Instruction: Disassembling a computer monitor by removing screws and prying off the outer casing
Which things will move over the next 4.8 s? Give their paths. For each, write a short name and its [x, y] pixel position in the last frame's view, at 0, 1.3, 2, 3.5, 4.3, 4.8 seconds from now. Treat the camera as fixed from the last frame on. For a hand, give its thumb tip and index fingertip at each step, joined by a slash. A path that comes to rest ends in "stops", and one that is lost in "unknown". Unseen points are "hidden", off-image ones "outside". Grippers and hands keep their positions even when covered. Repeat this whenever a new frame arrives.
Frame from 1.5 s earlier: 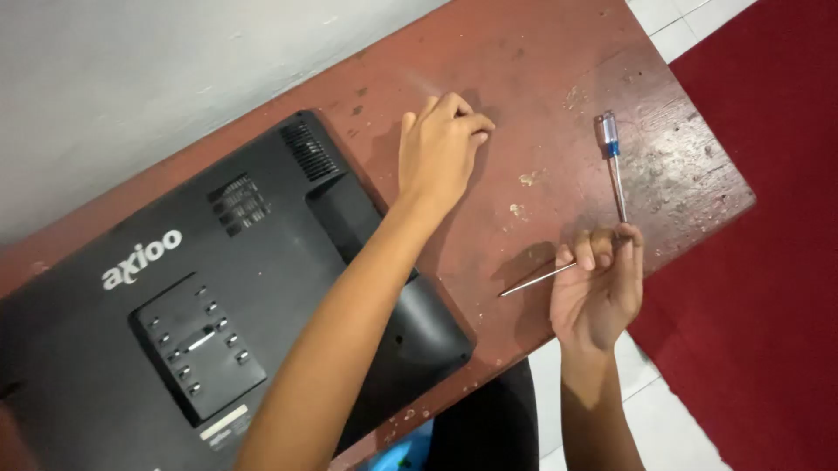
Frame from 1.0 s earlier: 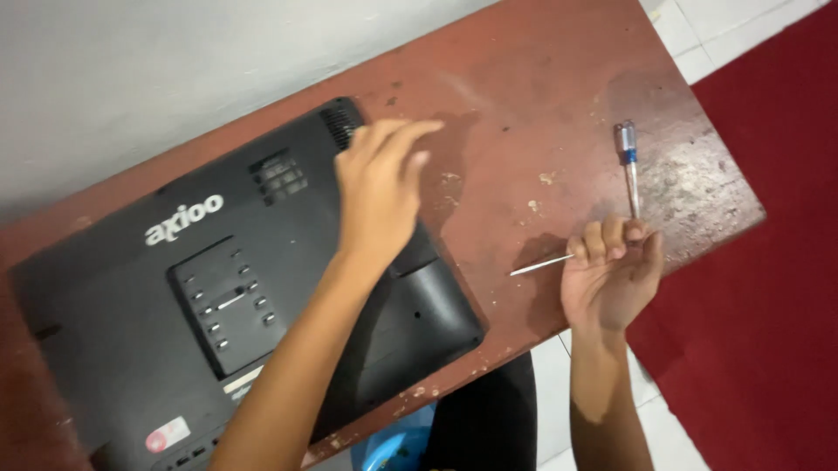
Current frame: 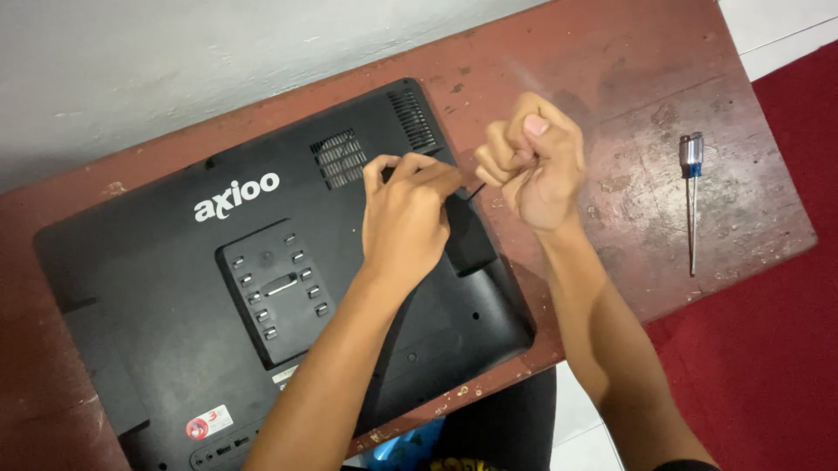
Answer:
left hand: [438, 194]/[464, 188] [437, 179]/[459, 166] [449, 192]/[461, 171] [450, 195]/[460, 169] [451, 194]/[461, 178] [450, 196]/[464, 175]
right hand: [532, 124]/[524, 146] [519, 151]/[498, 159] [511, 152]/[474, 168] [518, 143]/[473, 160] [521, 150]/[469, 171] [552, 158]/[488, 160]

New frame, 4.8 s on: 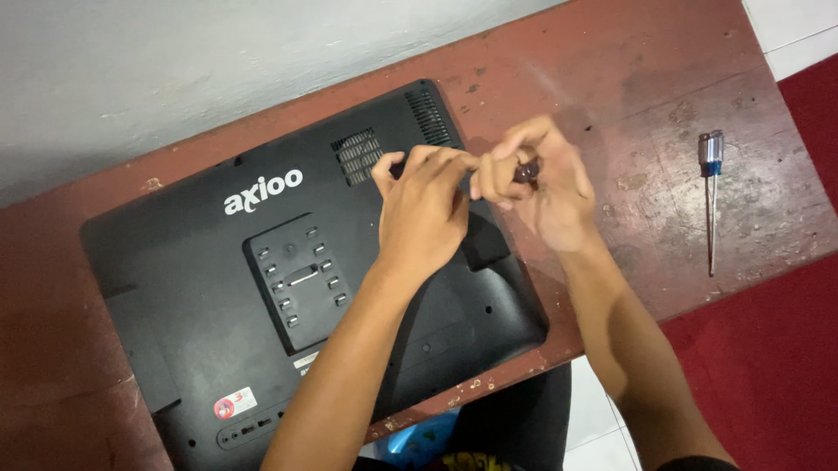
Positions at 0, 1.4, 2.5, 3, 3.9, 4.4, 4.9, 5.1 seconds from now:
red-handled screwdriver: [516, 175] [508, 173] [527, 155] [720, 124] [731, 115] [365, 258] [43, 385] [45, 383]
left hand: [464, 194]/[478, 173] [462, 192]/[471, 178] [483, 187]/[483, 193] [466, 192]/[488, 183] [579, 104]/[596, 107] [114, 399]/[97, 387] [154, 395]/[90, 377] [165, 391]/[88, 373]
right hand: [563, 154]/[500, 157] [535, 138]/[487, 160] [568, 127]/[529, 121] [837, 131]/[809, 95] [834, 105]/[795, 78] [523, 151]/[550, 178] outside/[46, 339] outside/[52, 342]

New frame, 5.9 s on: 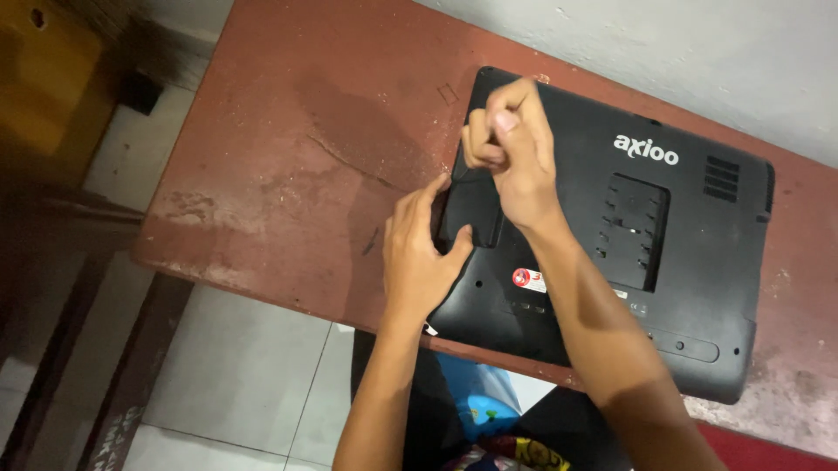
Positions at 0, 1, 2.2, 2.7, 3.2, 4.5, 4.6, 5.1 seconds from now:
right hand: [498, 117]/[495, 132] [491, 130]/[506, 122] [495, 116]/[502, 124] [480, 129]/[492, 121] [497, 123]/[494, 116] [495, 136]/[463, 126] [470, 138]/[473, 127] [470, 134]/[469, 126]

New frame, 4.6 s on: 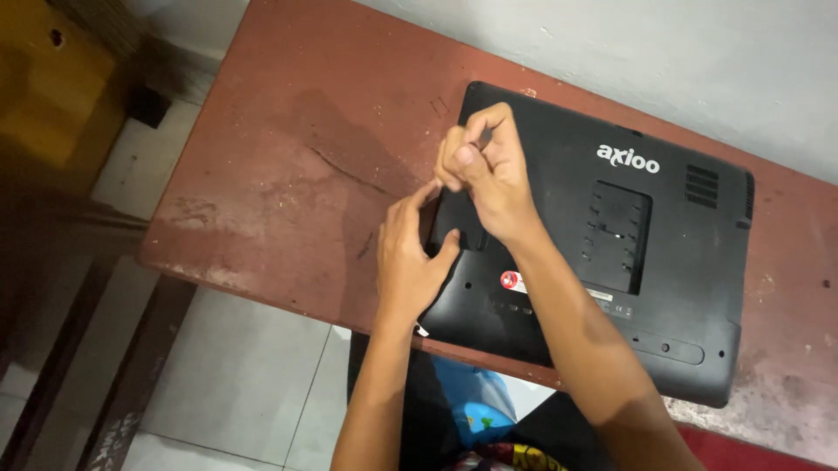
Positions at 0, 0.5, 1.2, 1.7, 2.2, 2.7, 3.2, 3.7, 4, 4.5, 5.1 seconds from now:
red-handled screwdriver: [458, 164] [456, 165] [464, 152] [471, 145] [468, 159] [466, 157] [480, 152] [472, 166] [471, 161] [463, 157] [754, 197]
left hand: [459, 236]/[431, 183] [459, 235]/[434, 180] [468, 229]/[442, 178] [468, 231]/[440, 181] [468, 230]/[438, 179] [472, 235]/[442, 184] [464, 226]/[445, 188] [449, 196]/[452, 188] [455, 191]/[455, 184] [458, 189]/[453, 179] [435, 175]/[432, 177]
right hand: [462, 147]/[465, 137] [462, 143]/[462, 136] [485, 119]/[484, 113] [486, 114]/[452, 113] [486, 124]/[445, 138] [487, 127]/[444, 140] [507, 128]/[470, 121] [479, 137]/[464, 141] [498, 130]/[450, 137] [470, 132]/[434, 152] outside/[811, 155]

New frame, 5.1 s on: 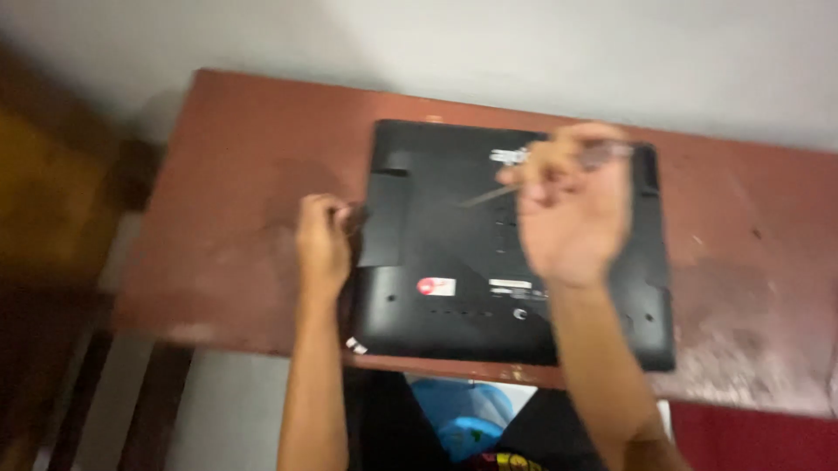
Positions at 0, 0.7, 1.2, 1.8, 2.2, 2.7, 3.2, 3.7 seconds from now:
black Axioo monitor: [511, 242] [511, 242] [511, 242] [511, 242] [511, 242] [511, 242] [511, 242] [495, 248]
red-handled screwdriver: [550, 174] [829, 236] [829, 230] [824, 223] [787, 262] [761, 304] [769, 299] [769, 299]
left hand: [341, 207]/[340, 210] [675, 205]/[668, 209] [734, 224]/[743, 224] [701, 287]/[702, 272] [597, 304]/[576, 270] [602, 309]/[580, 278] [591, 387]/[589, 288] [536, 390]/[591, 312]
right hand: [618, 163]/[585, 130] outside outside outside outside [782, 272]/[809, 270] [688, 312]/[722, 297] [600, 383]/[661, 327]

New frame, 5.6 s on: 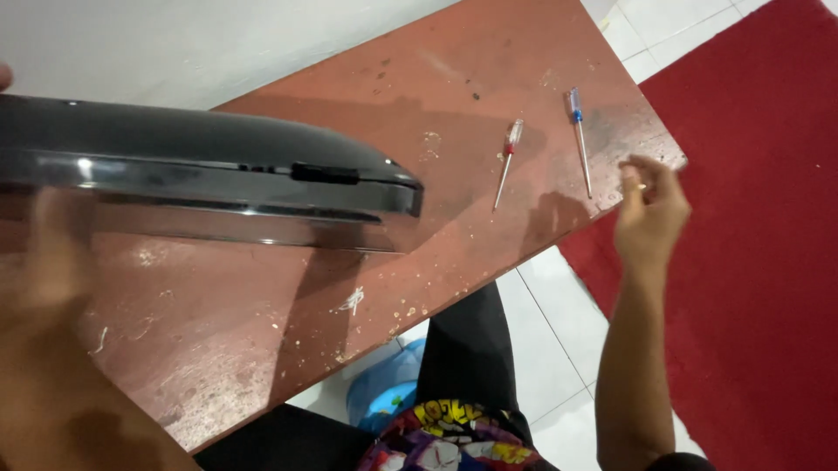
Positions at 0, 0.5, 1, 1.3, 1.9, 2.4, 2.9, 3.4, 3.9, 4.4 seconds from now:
black Axioo monitor: [170, 177] [173, 167] [176, 154] [153, 160] [128, 166] [109, 170] [127, 176] stops
blue-handled screwdriver: [579, 133] [579, 133] [579, 133] [574, 127] [696, 153] [591, 205] [549, 224] [527, 232] [529, 238] [533, 245]
right hand: [630, 168]/[631, 160] [605, 204]/[600, 184] [590, 144]/[606, 127] [576, 119]/[580, 120] [693, 146]/[784, 108] [596, 196]/[661, 177] [558, 220]/[607, 209] [533, 230]/[579, 222] [536, 231]/[583, 225] [536, 236]/[585, 237]

